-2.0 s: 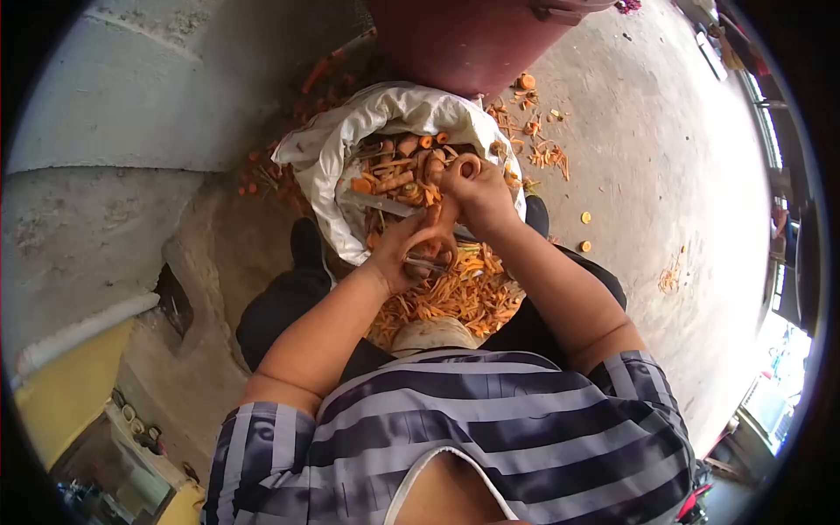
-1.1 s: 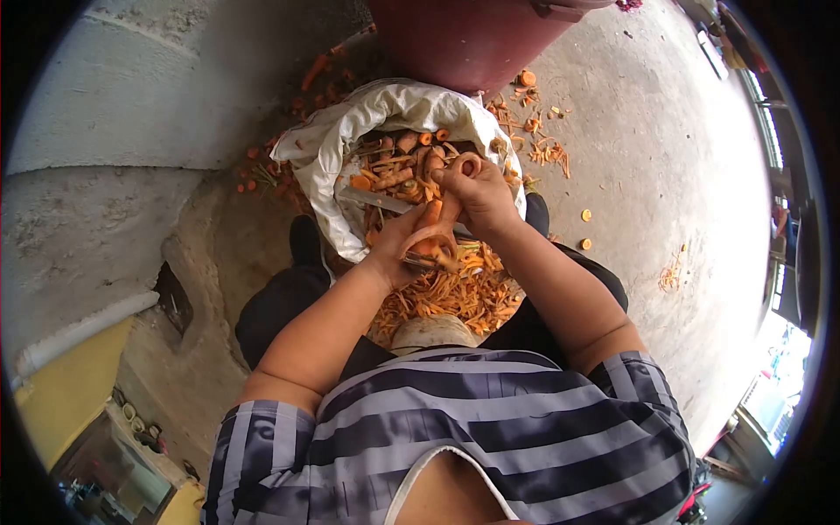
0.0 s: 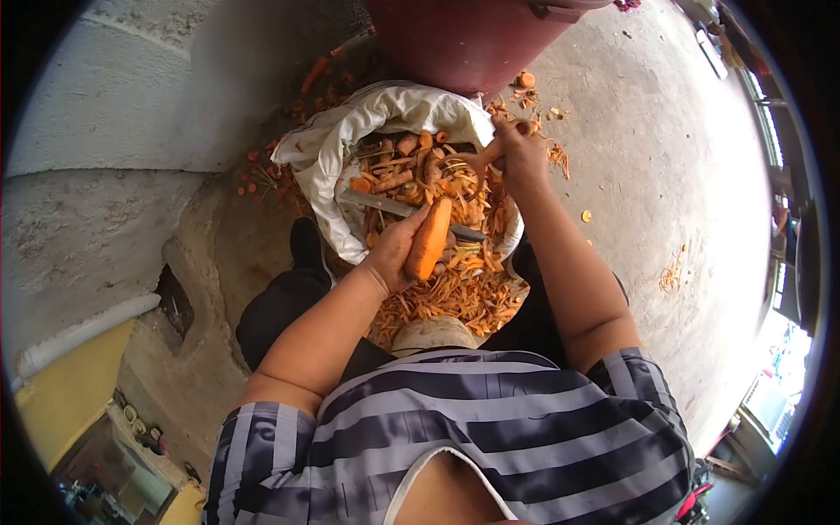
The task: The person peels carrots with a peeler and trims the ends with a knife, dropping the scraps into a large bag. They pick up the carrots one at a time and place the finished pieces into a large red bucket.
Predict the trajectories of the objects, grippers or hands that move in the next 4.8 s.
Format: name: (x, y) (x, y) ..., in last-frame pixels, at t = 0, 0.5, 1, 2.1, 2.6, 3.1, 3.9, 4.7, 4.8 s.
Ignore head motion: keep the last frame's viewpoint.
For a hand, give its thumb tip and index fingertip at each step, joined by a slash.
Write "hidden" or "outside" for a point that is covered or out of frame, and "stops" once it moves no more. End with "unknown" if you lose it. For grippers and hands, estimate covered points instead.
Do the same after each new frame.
orange carrot: (429, 239) (438, 249) (430, 245) (428, 243) (432, 246) (437, 251) (438, 247) (419, 224) (407, 221)
orange Y-shaped peeler: (490, 154) (492, 155) (476, 182) (467, 181) (467, 189) (493, 155) (496, 155) (453, 172) (443, 167)
left hand: (425, 203)/(448, 222) (438, 214)/(458, 220) (432, 208)/(456, 220) (429, 206)/(447, 217) (426, 206)/(450, 221) (434, 210)/(460, 230) (462, 236)/(465, 219) (432, 243)/(421, 221) (419, 239)/(407, 218)
right hand: (495, 116)/(498, 127) (489, 125)/(495, 132) (478, 134)/(483, 139) (468, 141)/(473, 145) (464, 141)/(468, 150) (500, 117)/(500, 126) (501, 115)/(502, 125) (456, 121)/(456, 137) (460, 125)/(453, 140)

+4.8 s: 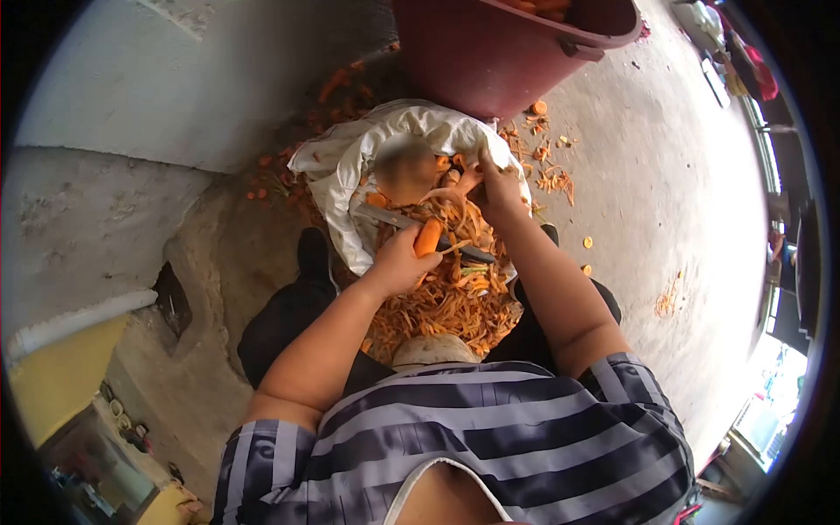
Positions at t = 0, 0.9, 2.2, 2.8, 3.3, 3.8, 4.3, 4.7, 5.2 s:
orange carrot: (428, 239) (407, 222) (454, 230) (421, 228) (424, 242) (455, 221) (451, 231) (439, 273) hidden
orange Y-shaped peeler: (459, 189) (366, 202) stops
large knife with black handle: (407, 223) (437, 233) (462, 191) (457, 185) (436, 210) (483, 193) (468, 201) (467, 235) (507, 212)
left hand: (439, 257)/(427, 236) (408, 208)/(409, 190) (461, 244)/(457, 230) (421, 197)/(431, 196) (422, 205)/(431, 204) (469, 238)/(450, 207) (455, 245)/(442, 228) (432, 285)/(424, 266) (502, 18)/(501, 4)
right hand: (483, 150)/(474, 164) (454, 246)/(457, 227) (459, 234)/(475, 227) (447, 238)/(472, 214) (432, 262)/(457, 226) (463, 230)/(467, 228) (455, 234)/(470, 245) (451, 235)/(463, 271) (484, 209)/(479, 242)

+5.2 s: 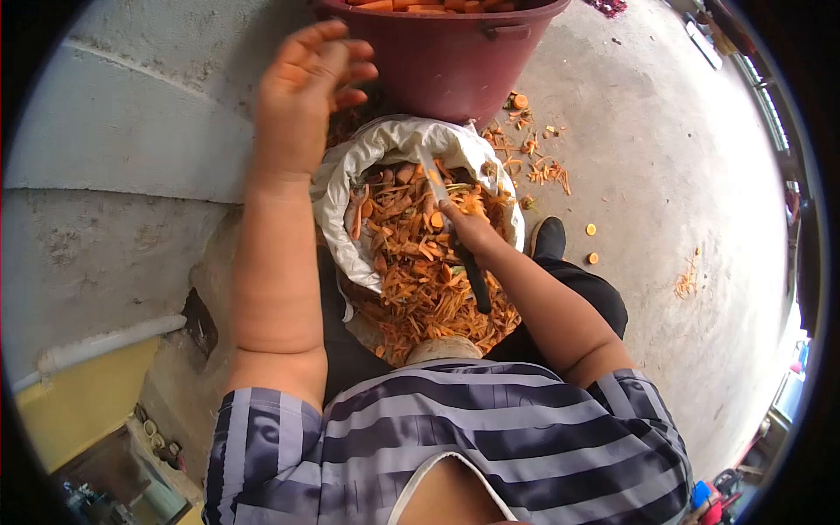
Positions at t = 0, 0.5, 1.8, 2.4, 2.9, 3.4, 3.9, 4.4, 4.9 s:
orange Y-shaped peeler: (358, 214) (358, 214) (358, 214) (358, 214) (373, 207) (393, 199) (420, 188) (442, 179) (491, 141)
large knife with black handle: (442, 199) (431, 192) (464, 158) (447, 172) (420, 179) (433, 178) stops
tapered orange carrot: (429, 201) (429, 201) (429, 201) (430, 177) (361, 225) (272, 218) (327, 216) (400, 213) (399, 227)
left hand: (338, 45)/(346, 31) (408, 260)/(400, 249) (398, 241)/(396, 232) (432, 196)/(425, 172) (361, 217)/(347, 208) (264, 223)/(286, 219) (322, 199)/(347, 196) (394, 186)/(418, 191) (391, 203)/(418, 209)
right hand: (443, 204)/(448, 236) (436, 232)/(463, 228) (469, 172)/(465, 165) (460, 207)/(467, 195) (423, 213)/(425, 201) (362, 239)/(353, 229) (428, 173)/(423, 163) (469, 142)/(449, 149) (510, 125)/(510, 129)

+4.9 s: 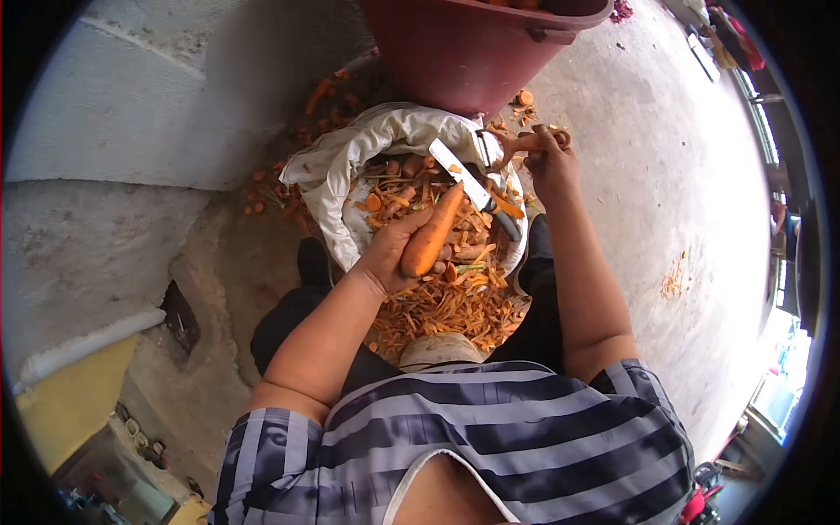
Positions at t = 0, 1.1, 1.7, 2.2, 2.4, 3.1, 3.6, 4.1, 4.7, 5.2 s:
orange Y-shaped peeler: (520, 143) (503, 173) (455, 238) (456, 246) (489, 190) (498, 179) (497, 179) (501, 180) (456, 243) (456, 238)
tapered orange carrot: (432, 232) (439, 244) (433, 258) (431, 259) (441, 258) (432, 253) stops
left hand: (421, 204)/(449, 212) (435, 219)/(456, 222) (433, 220)/(456, 227) (433, 219)/(457, 227) (440, 224)/(462, 236) (432, 218)/(454, 227) (435, 217)/(458, 229) (435, 217)/(459, 228) (433, 218)/(454, 225) (429, 221)/(453, 227)
right hand: (543, 130)/(541, 133) (514, 141)/(512, 144) (451, 199)/(457, 195) (451, 215)/(456, 203) (494, 159)/(498, 162) (504, 149)/(509, 153) (509, 146)/(510, 150) (513, 144)/(513, 150) (451, 197)/(457, 199) (452, 195)/(457, 195)

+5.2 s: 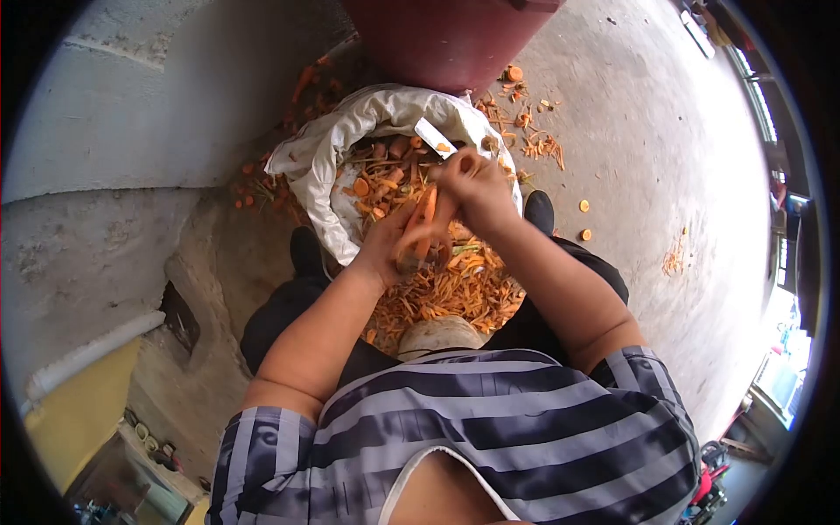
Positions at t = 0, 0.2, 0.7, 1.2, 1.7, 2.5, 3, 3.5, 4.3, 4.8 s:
orange Y-shaped peeler: (440, 218) (438, 215) (440, 215) (474, 161) (464, 165) (472, 151) (411, 174) stops
large knife with black handle: (442, 146) (442, 146) (442, 146) (442, 146) (442, 146) (442, 146) (447, 158) (431, 160) (437, 148) (438, 167)
tapered orange carrot: (420, 231) (424, 232) (428, 232) (427, 236) (416, 232) (410, 225) (362, 215) (391, 206) (416, 193) (420, 203)
left hand: (412, 202)/(439, 206) (413, 201)/(438, 201) (420, 200)/(446, 198) (423, 210)/(447, 214) (413, 208)/(435, 212) (396, 202)/(422, 208) (356, 202)/(374, 197) (401, 222)/(397, 188) (421, 208)/(423, 175) (421, 218)/(426, 187)
right hand: (434, 172)/(440, 172) (432, 172)/(441, 172) (436, 170)/(445, 171) (482, 124)/(482, 129) (470, 123)/(473, 133) (476, 123)/(479, 131) (474, 183)/(478, 170) (464, 175)/(459, 155) (429, 185)/(443, 188) (437, 189)/(449, 214)

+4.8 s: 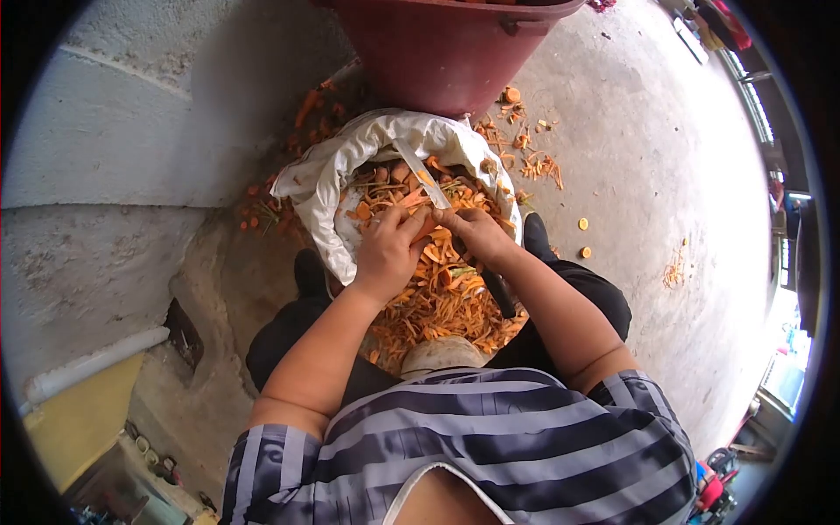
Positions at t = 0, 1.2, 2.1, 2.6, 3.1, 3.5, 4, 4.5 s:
large knife with black handle: (434, 194) (436, 221) (429, 236) (416, 241) (438, 217) (437, 219) (439, 213) (413, 211)
tapered orange carrot: (420, 227) (369, 213) (371, 209) (361, 189) (377, 206) (377, 207) (378, 209) (400, 237)
left hand: (421, 242)/(426, 211) (360, 187)/(377, 191) (358, 192)/(373, 192) (360, 192)/(354, 178) (365, 190)/(381, 190) (382, 199)/(389, 197) (366, 190)/(388, 197) (401, 201)/(421, 197)
right hand: (435, 214)/(448, 237) (457, 251)/(454, 207) (443, 270)/(446, 222) (429, 276)/(436, 242) (445, 243)/(448, 224) (444, 248)/(453, 212) (441, 252)/(457, 219) (410, 267)/(446, 227)

